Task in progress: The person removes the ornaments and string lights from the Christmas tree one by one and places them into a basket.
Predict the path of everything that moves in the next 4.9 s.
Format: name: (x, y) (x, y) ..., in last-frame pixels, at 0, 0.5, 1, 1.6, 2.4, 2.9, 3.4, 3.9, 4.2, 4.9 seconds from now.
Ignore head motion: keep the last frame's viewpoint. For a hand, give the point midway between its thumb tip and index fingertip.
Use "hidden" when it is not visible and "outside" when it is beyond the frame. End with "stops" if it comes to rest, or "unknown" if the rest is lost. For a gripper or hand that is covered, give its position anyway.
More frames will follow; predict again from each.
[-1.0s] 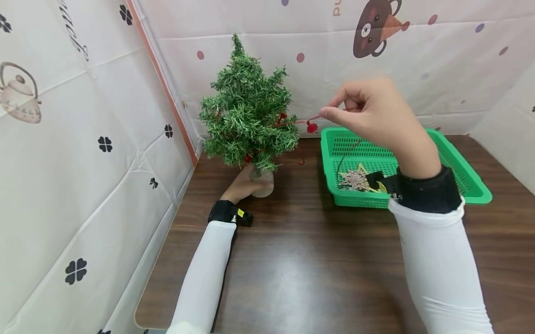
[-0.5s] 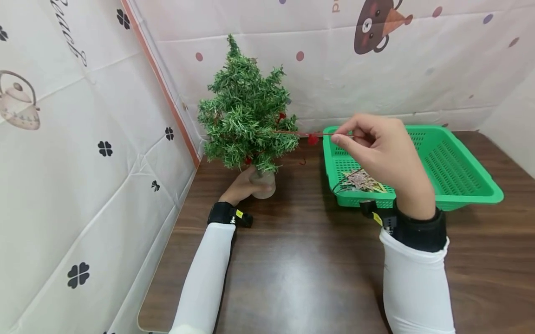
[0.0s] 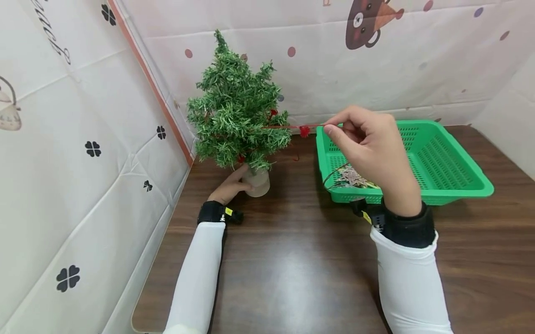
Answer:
red string lights with flower-shaped bulbs: (304, 130) (317, 115) (332, 111) (336, 114) (356, 110) (367, 107) (362, 117) (349, 129) (366, 117) (348, 145)
right hand: (329, 127) (340, 116) (361, 105) (367, 103) (397, 93) (410, 88) (398, 102) (384, 118) (401, 107) (379, 138)

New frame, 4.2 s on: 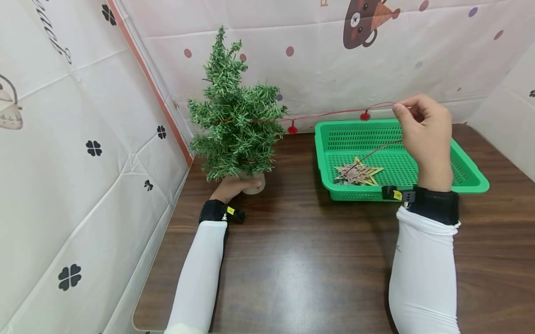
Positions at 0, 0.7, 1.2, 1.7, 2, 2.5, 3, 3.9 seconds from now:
red string lights with flower-shaped bulbs: (364, 115) (347, 143) (330, 166) (329, 158) (323, 156) (322, 157) (297, 144) (303, 127)
left hand: (258, 184) (257, 183) (257, 180) (257, 182) (258, 182) (258, 183) (257, 182) (251, 175)
right hand: (399, 105) (377, 136) (360, 173) (347, 169) (333, 157) (332, 165) (306, 146) (301, 131)

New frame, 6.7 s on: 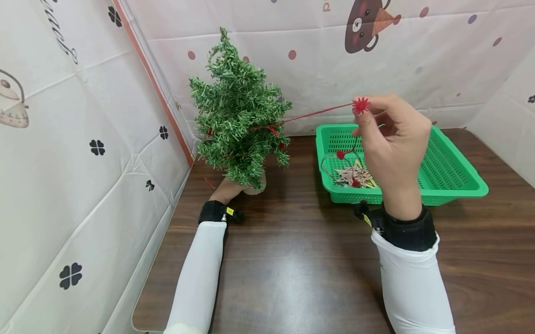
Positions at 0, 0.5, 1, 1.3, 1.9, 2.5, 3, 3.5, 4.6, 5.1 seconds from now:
small green Christmas tree: (239, 115) (242, 114) (244, 112) (247, 112) (249, 110) (252, 109) (253, 110) (257, 108) (262, 109) (263, 109)
red string lights with flower-shaped bulbs: (360, 106) (357, 113) (356, 123) (356, 125) (343, 132) (325, 138) (293, 145) (277, 154) (283, 166) (282, 169)
right hand: (361, 102) (359, 108) (359, 117) (360, 121) (349, 127) (331, 133) (304, 138) (289, 146) (298, 160) (298, 166)

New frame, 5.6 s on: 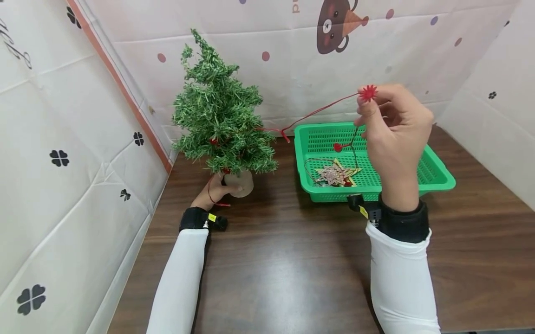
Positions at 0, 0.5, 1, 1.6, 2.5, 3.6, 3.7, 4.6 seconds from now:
red string lights with flower-shaped bulbs: (369, 93) (368, 95) (374, 99) (382, 109) (394, 103) (360, 132) (355, 145) (312, 195)
right hand: (366, 90) (365, 92) (371, 94) (378, 102) (389, 99) (364, 140) (359, 154) (335, 200)

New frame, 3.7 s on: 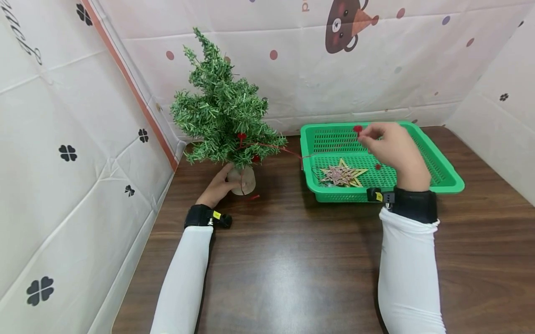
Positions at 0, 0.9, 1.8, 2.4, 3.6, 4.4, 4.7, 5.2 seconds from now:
red string lights with flower-shaped bulbs: (358, 130) (323, 182) (289, 153) (281, 147) (278, 139) (280, 136) (282, 134) (288, 131)
right hand: (363, 137) (345, 184) (291, 155) (285, 153) (285, 140) (290, 136) (292, 134) (300, 129)

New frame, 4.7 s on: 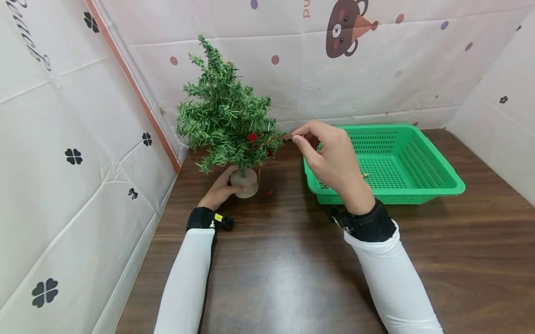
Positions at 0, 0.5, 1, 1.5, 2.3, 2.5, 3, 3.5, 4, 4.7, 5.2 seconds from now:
red string lights with flower-shaped bulbs: (285, 137) (291, 133) (294, 130) (295, 131) (300, 127) (301, 125) (309, 127) (310, 128) (316, 129) (297, 160) (308, 163)
right hand: (295, 137) (303, 132) (308, 130) (312, 127) (323, 120) (328, 118) (336, 118) (341, 119) (355, 116) (353, 137) (368, 139)

